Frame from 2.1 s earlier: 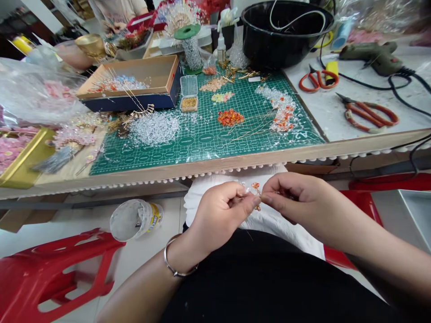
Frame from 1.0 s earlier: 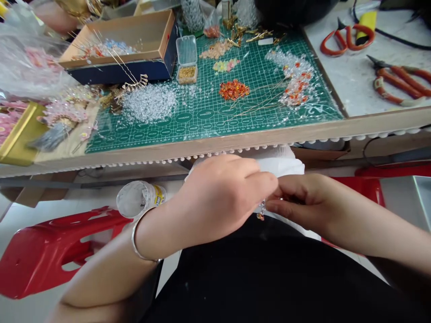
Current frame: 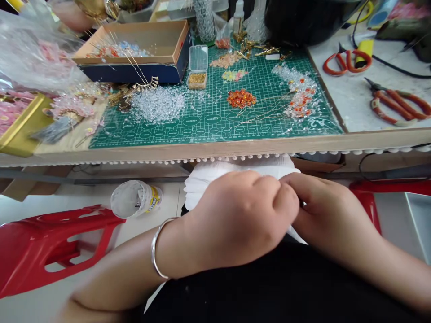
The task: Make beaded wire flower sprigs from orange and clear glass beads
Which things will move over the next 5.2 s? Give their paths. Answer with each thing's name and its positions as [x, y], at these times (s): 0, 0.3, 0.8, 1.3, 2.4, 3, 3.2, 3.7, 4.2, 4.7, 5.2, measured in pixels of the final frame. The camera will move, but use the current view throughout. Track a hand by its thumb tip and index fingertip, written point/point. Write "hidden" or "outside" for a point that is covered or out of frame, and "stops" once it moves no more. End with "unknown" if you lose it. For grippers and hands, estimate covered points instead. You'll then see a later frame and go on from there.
orange and clear beaded wire sprig: [279, 195] [277, 196] [283, 188] [263, 227] [275, 206] [293, 212] [284, 225] [280, 203] [281, 195] [287, 190] [288, 234]
left hand: [271, 196]/[272, 199] [266, 185]/[262, 188] [292, 220]/[284, 225] [280, 199]/[271, 212] [268, 187]/[262, 193] [293, 211]/[256, 203] [297, 222]/[270, 214] [276, 201]/[263, 193] [279, 221]/[280, 217] [289, 224]/[287, 228] [287, 206]/[284, 212]
right hand: [276, 194]/[282, 208] [283, 206]/[284, 218] [288, 190]/[289, 198] [274, 227]/[288, 234] [285, 215]/[285, 221] [292, 221]/[303, 234] [285, 227]/[296, 240] [286, 209]/[287, 223] [290, 192]/[296, 214] [290, 200]/[289, 206] [306, 240]/[309, 245]

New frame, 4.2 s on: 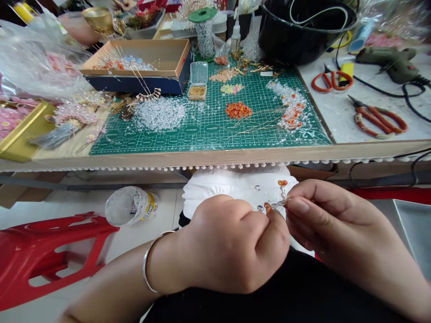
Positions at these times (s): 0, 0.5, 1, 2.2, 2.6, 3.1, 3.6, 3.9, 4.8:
orange and clear beaded wire sprig: [276, 202] [281, 197] [283, 239] [267, 192] [270, 193] [265, 208] [266, 216] [268, 193] [292, 210]
left hand: [274, 226]/[275, 222] [283, 229]/[281, 233] [282, 212]/[279, 218] [291, 211]/[279, 213] [268, 198]/[265, 208] [263, 201]/[263, 201] [276, 215]/[275, 218] [276, 188]/[264, 194] [270, 217]/[277, 218]
right hand: [284, 199]/[290, 219] [284, 207]/[284, 212] [299, 244]/[302, 249] [276, 192]/[272, 201] [276, 189]/[276, 204] [272, 209]/[273, 221] [280, 206]/[277, 205] [287, 201]/[275, 185] [278, 218]/[285, 213]

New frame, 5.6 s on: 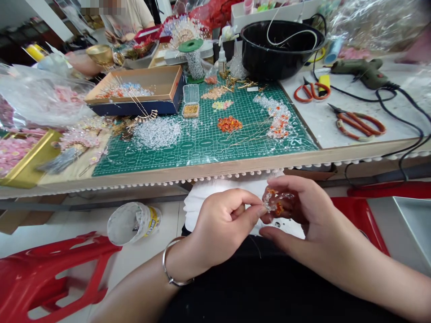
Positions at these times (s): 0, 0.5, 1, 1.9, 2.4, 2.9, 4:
orange and clear beaded wire sprig: [275, 203] [284, 157] [291, 118] hidden hidden hidden hidden
left hand: [267, 209]/[266, 215] [275, 211]/[264, 220] [221, 158]/[227, 167] unknown
right hand: [266, 218]/[268, 187] [272, 224]/[253, 211] [302, 129]/[296, 134] outside unknown

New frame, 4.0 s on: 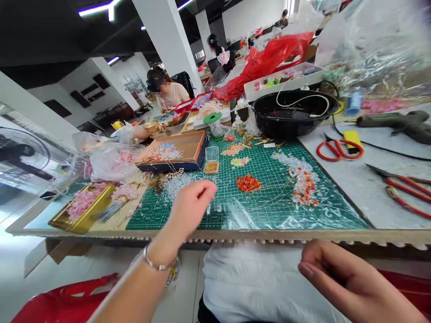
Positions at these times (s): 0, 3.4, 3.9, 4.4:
left hand: [212, 189]/[215, 195] outside outside outside

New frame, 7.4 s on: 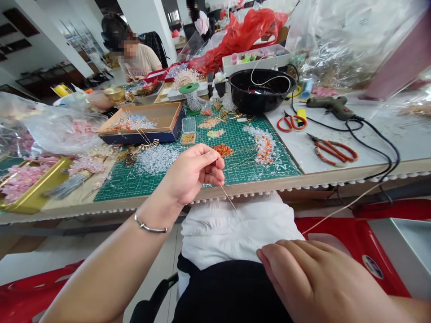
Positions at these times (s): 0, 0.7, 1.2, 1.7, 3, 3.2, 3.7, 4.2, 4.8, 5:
red-handled pointed pliers: [331, 150] [331, 150] [331, 150] [331, 150] [400, 255] [398, 250] [371, 214] [353, 190] [345, 141] [345, 141]
thin gold wire: [233, 205] [314, 203] [249, 209] hidden [292, 279] [285, 281] [271, 283] [269, 275] [254, 239] [266, 265]
left hand: [220, 155]/[218, 160] [298, 211]/[292, 214] [275, 178]/[272, 185] [265, 173]/[263, 187] [310, 208]/[302, 218] [317, 224]/[310, 231] [327, 237]/[316, 243] [305, 213]/[298, 221] [284, 193]/[280, 204] [289, 203]/[289, 214]
right hand: [278, 265]/[271, 280] [231, 285]/[234, 278] [254, 261]/[257, 262] [241, 252]/[245, 256] [364, 248]/[340, 232] [353, 240]/[350, 248] unknown

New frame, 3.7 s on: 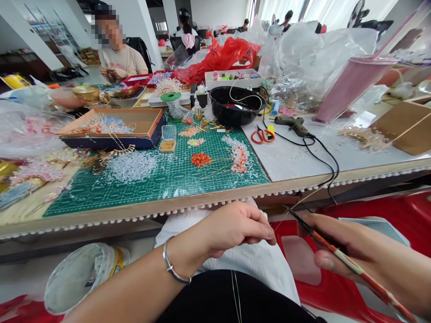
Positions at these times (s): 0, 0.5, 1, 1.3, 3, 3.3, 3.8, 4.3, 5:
red-handled pointed pliers: [317, 214] [306, 196] [300, 154] stops
thin gold wire: [236, 289] [234, 281] [223, 246] [232, 272] hidden hidden [260, 218] [245, 252] [245, 249]
small bunch of orange glass beads: hidden hidden hidden hidden hidden hidden [233, 229] [236, 239] [236, 242]
left hand: [282, 239]/[275, 245] [266, 218]/[261, 225] [248, 200]/[246, 211] [253, 209]/[253, 220] [189, 160]/[192, 159] [240, 217]/[240, 218] [238, 234]/[232, 227] [242, 246]/[234, 235] [245, 252]/[235, 240]

